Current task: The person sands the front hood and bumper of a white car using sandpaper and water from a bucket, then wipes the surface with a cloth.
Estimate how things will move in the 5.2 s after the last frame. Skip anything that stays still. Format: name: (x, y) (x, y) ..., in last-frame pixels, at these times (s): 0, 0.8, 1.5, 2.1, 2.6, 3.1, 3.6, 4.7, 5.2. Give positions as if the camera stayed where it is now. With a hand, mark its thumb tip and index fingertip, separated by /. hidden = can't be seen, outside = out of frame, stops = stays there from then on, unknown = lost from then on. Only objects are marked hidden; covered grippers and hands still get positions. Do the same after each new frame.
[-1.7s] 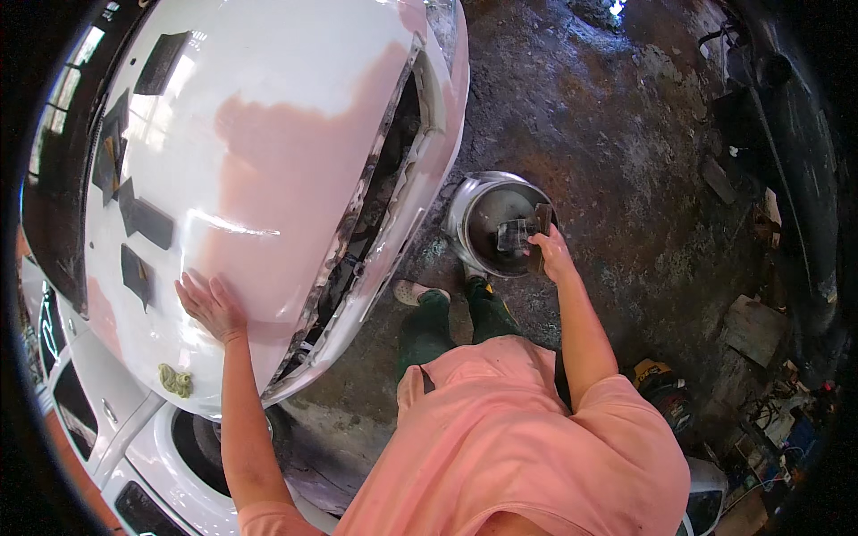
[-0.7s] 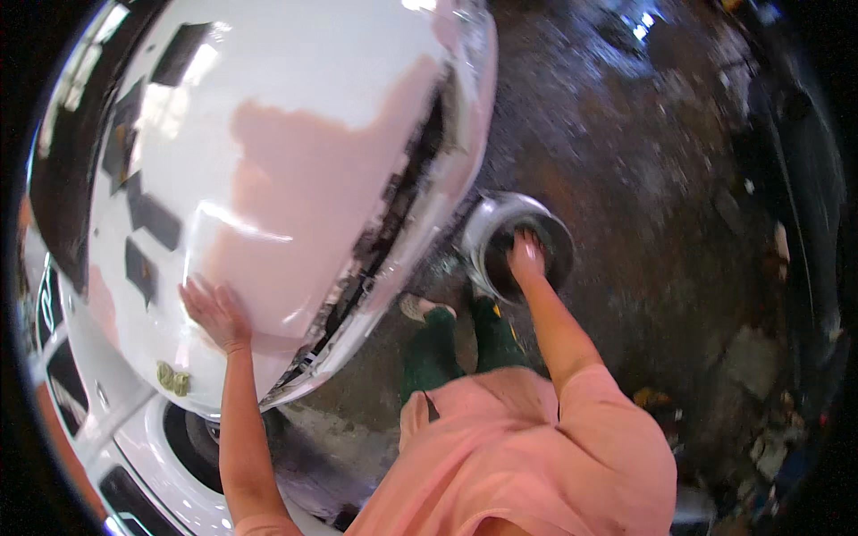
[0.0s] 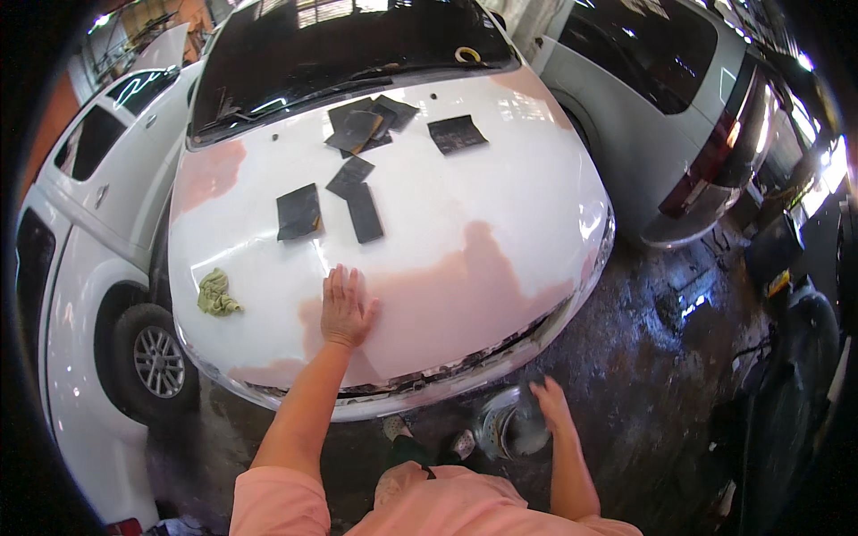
bunch of wet sandpaper pieces: hidden hidden hidden hidden (524, 430) (528, 443) (529, 453) (527, 434) hidden
left hand: (375, 300)/(355, 269) (368, 297)/(357, 268) (347, 291)/(332, 261) (348, 293)/(332, 264) (352, 293)/(339, 264) (355, 293)/(343, 265) (352, 292)/(340, 266) (354, 291)/(341, 265) (346, 294)/(330, 266)
right hand: (536, 386)/(535, 376) (529, 441)/(532, 440) (501, 430)/(505, 431) (505, 430)/(510, 432) (516, 438)/(518, 437) (541, 442)/(539, 439) (538, 442)/(536, 436) (539, 440)/(540, 433) (512, 439)/(515, 440)

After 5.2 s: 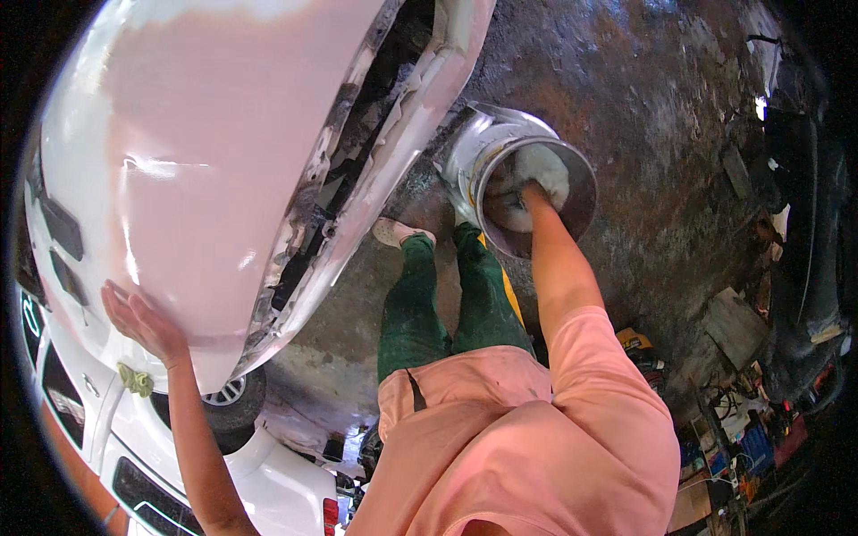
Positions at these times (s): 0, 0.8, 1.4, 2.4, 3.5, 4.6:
bunch of wet sandpaper pieces: hidden hidden (535, 166) (565, 191) (540, 214) (480, 232)
left hand: (130, 297)/(107, 282) (131, 287)/(107, 273) (128, 281)/(104, 269) (129, 283)/(107, 274) (535, 208)/(507, 186) (465, 226)/(465, 229)
right hand: (521, 182)/(526, 178) (503, 176)/(511, 174) (520, 157)/(516, 157) (557, 192)/(552, 182) (574, 201)/(565, 190) (538, 187)/(543, 169)

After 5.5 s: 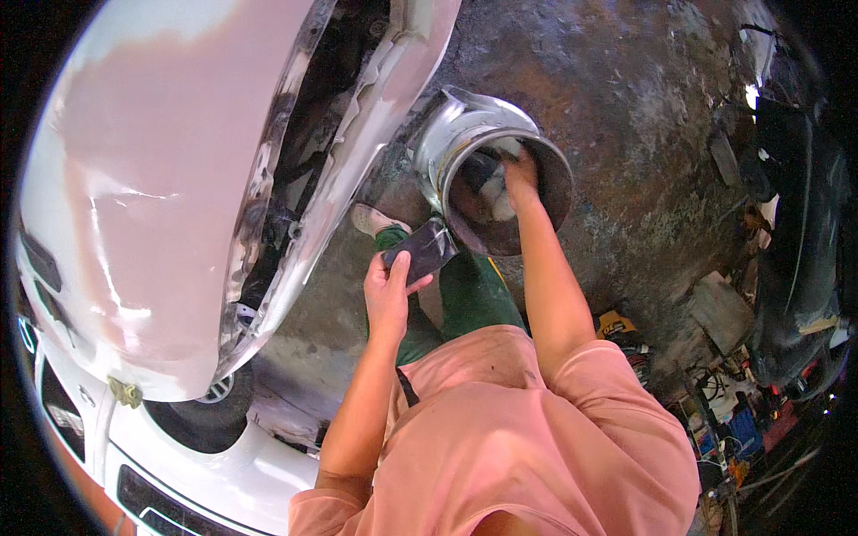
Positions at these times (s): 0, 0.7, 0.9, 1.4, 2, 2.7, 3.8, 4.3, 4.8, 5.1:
bunch of wet sandpaper pieces: (422, 251) (481, 196) (440, 190) (426, 227) (420, 231) (490, 226) (495, 203) (498, 177) hidden hidden
small folded black sandpaper: hidden hidden hidden hidden (505, 216) (568, 197) (550, 194) (546, 206) (513, 261) (368, 322)
left hand: (402, 251)/(408, 250) (486, 197)/(474, 190) (450, 204)/(436, 192) (420, 239)/(411, 221) (415, 241)/(408, 229) (480, 231)/(488, 200) (493, 213)/(486, 201) (504, 220)/(482, 192) (499, 264)/(488, 270) (354, 320)/(357, 322)
right hand: (502, 155)/(510, 146) (509, 201)/(500, 192) (458, 197)/(449, 193) (457, 180)/(456, 173) (499, 195)/(496, 178) (583, 195)/(563, 185) (556, 203)/(569, 168) (554, 204)/(558, 191) (514, 279)/(509, 246) (372, 334)/(370, 321)

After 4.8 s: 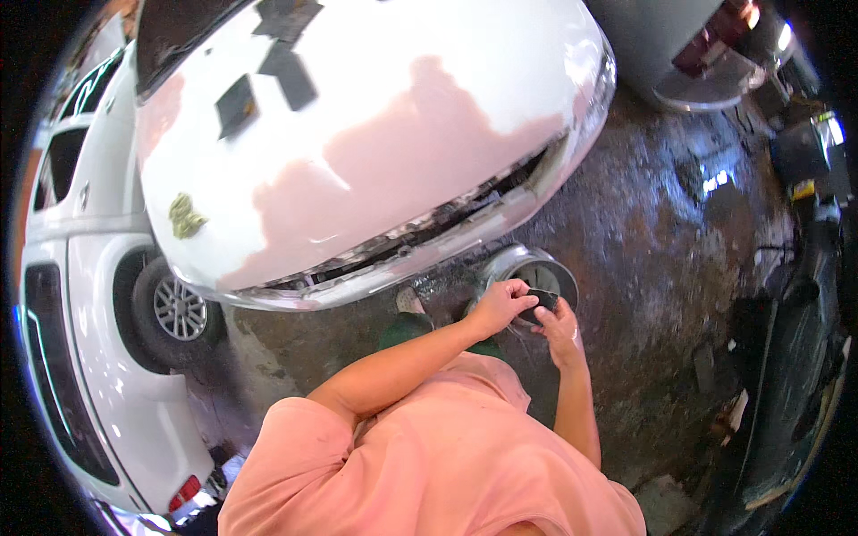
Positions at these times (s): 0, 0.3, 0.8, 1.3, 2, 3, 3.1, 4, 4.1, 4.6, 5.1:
small folded black sandpaper: (540, 301) (469, 284) (356, 331) (262, 356) (234, 336) (232, 308) (230, 319) (230, 348) (230, 336) (263, 288) (250, 295)
left hand: (534, 299)/(526, 304) (462, 280)/(456, 287) (348, 333)/(343, 304) (263, 366)/(252, 354) (238, 343)/(239, 342) (225, 300)/(232, 301) (222, 315)/(233, 310) (231, 345)/(234, 345) (230, 332)/(233, 331) (229, 271)/(239, 258) unknown
right hand: (539, 307)/(539, 298) (475, 283)/(469, 284) (351, 325)/(356, 312) (261, 354)/(266, 354) (231, 342)/(238, 341) (233, 311)/(238, 312) (230, 321)/(236, 322) (225, 354)/(231, 352) (226, 341)/(233, 339) (259, 286)/(263, 290) (250, 289)/(251, 292)

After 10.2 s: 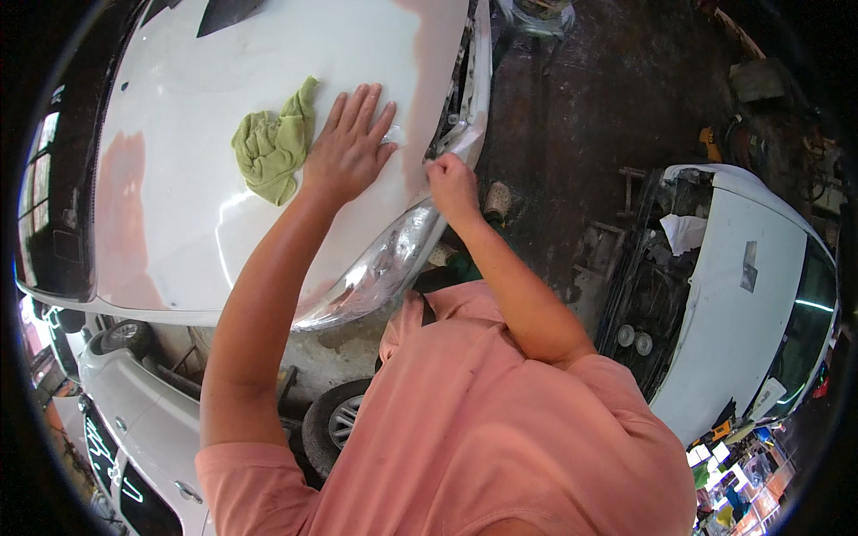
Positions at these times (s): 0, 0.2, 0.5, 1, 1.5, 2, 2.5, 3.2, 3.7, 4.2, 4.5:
small folded black sandpaper: (429, 162) (426, 163) (425, 162) (427, 163) (424, 160) (424, 156) (539, 165) (601, 84) (587, 42) outside outside
right hand: (430, 162)/(436, 167) (431, 161)/(436, 166) (431, 161)/(436, 166) (428, 163)/(433, 169) (424, 154)/(426, 165) (422, 155)/(422, 166) (532, 156)/(535, 152) (597, 89)/(594, 84) (583, 46)/(580, 43) outside outside

